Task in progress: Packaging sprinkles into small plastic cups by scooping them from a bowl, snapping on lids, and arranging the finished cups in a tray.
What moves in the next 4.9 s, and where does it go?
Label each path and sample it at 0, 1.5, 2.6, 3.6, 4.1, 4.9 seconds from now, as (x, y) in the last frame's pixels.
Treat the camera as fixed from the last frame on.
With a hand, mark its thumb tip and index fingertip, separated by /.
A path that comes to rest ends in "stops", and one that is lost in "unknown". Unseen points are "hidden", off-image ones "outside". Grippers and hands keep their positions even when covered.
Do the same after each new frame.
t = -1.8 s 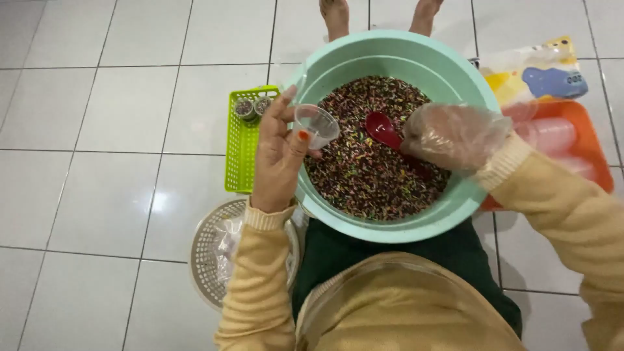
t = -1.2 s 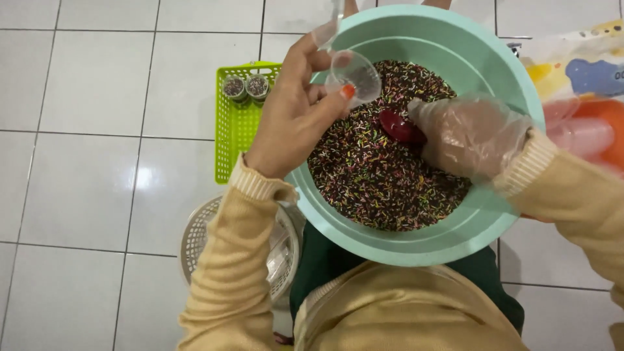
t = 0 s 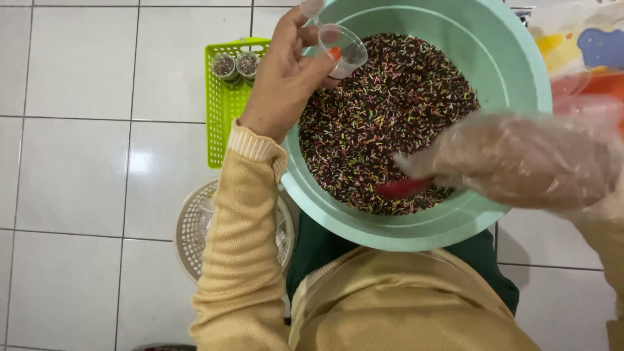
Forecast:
small clear plastic cup with hinged lid: (341, 52) (354, 64) (357, 77) stops
dark red plastic spoon: (409, 186) (437, 55) (441, 38) (437, 34) (442, 52) (428, 51)
left hand: (335, 51)/(320, 4) (352, 69)/(347, 29) (353, 79)/(349, 48) (354, 83)/(353, 45) (359, 88)/(353, 44) (356, 88)/(352, 45)
right hand: (440, 172)/(401, 163) (414, 35)/(423, 12) (474, 45)/(456, 34) (483, 9)/outside (467, 57)/(449, 41) (461, 53)/(448, 49)

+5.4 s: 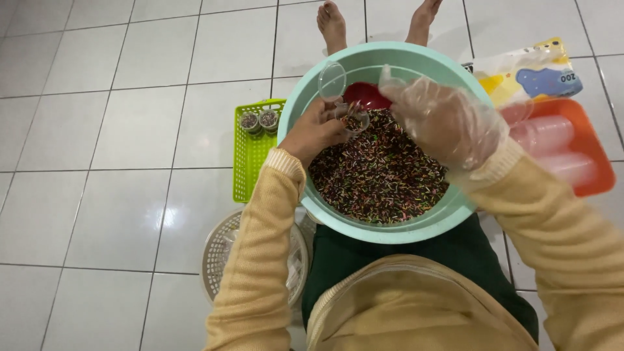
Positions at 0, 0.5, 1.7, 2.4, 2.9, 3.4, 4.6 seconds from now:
dark red plastic spoon: (372, 98) (403, 98) (408, 95) (404, 86) (404, 88) (404, 89) (399, 98)
right hand: (401, 94)/(386, 82) (424, 97)/(414, 97) (430, 95)/(415, 88) (420, 89)/(423, 84) (425, 89)/(412, 81) (413, 99)/(425, 91) (424, 100)/(405, 93)

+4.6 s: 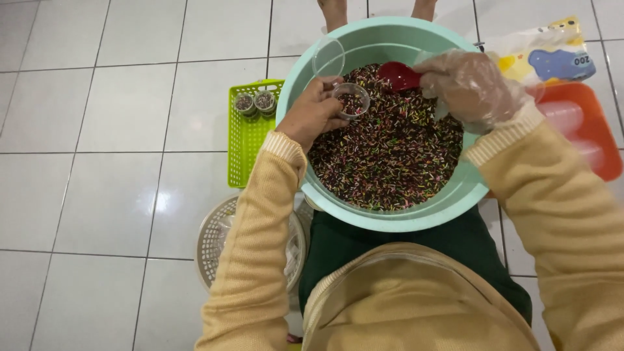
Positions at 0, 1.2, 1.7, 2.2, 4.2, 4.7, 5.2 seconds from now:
dark red plastic spoon: (406, 78) (398, 73) (400, 62) (400, 75) (396, 64) (406, 84) (371, 79)
right hand: (433, 80)/(413, 73) (422, 74)/(409, 71) (424, 64)/(416, 54) (439, 67)/(413, 71) (420, 52)/outside (452, 75)/(417, 77) (404, 76)/(390, 62)

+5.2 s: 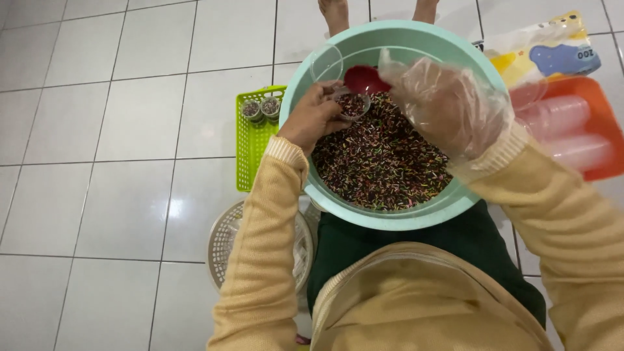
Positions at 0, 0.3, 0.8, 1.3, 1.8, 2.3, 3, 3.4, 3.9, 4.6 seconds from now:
dark red plastic spoon: (371, 82) (403, 75) (405, 81) (385, 69) (403, 87) (378, 81) (402, 89) (383, 82) (367, 95) (401, 90)
right hand: (404, 78)/(390, 64) (423, 75)/(431, 82) (442, 79)/(417, 75) (411, 57)/(389, 45) (444, 85)/(415, 79) (399, 84)/(389, 72) (444, 86)/(414, 82) (415, 77)/(395, 78) (398, 88)/(381, 78) (448, 96)/(423, 78)

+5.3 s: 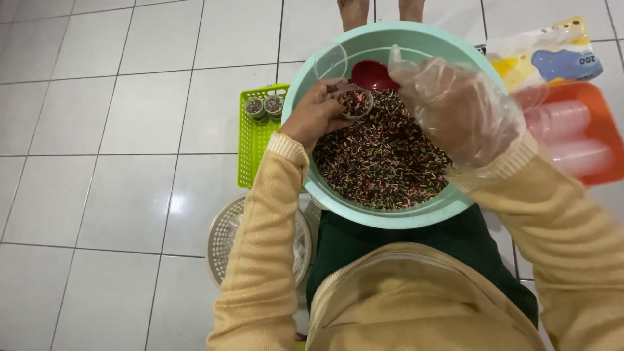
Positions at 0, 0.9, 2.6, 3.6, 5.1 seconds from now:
small clear plastic cup with hinged lid: (354, 102) (352, 98) (356, 100) (352, 94) (386, 140)
dark red plastic spoon: (378, 77) (401, 91) (375, 83) (402, 95) (401, 106)
left hand: (343, 108)/(347, 85) (344, 106)/(346, 81) (348, 104)/(350, 81) (343, 100)/(347, 79) (364, 146)/(380, 111)
right hand: (404, 77)/(393, 63) (435, 64)/(430, 69) (404, 80)/(395, 75) (456, 102)/(426, 84) (438, 145)/(427, 112)

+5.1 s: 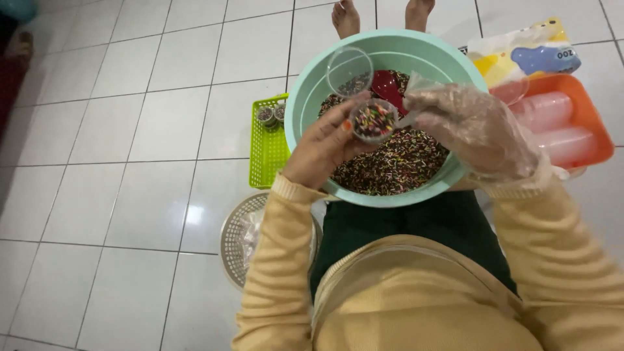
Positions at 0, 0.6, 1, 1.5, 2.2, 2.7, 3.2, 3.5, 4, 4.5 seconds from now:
small clear plastic cup with hinged lid: (373, 121) (412, 204) (409, 205) (387, 187) (383, 189) (358, 197) (362, 203) (364, 203) (354, 195) (366, 199)
left hand: (352, 124)/(369, 97) (385, 197)/(405, 170) (378, 204)/(399, 173) (382, 201)/(373, 154) (371, 191)/(372, 170) (355, 183)/(350, 180) (359, 187)/(355, 184) (359, 189)/(359, 171) (342, 179)/(346, 169) (349, 188)/(356, 185)
right hand: (418, 121)/(409, 95) (428, 237)/(423, 132) (425, 234)/(412, 195) (418, 208)/(396, 169) (395, 198)/(383, 172) (357, 194)/(356, 179) (362, 181)/(362, 184) (362, 180)/(365, 183) (363, 206)/(354, 173) (383, 221)/(366, 174)

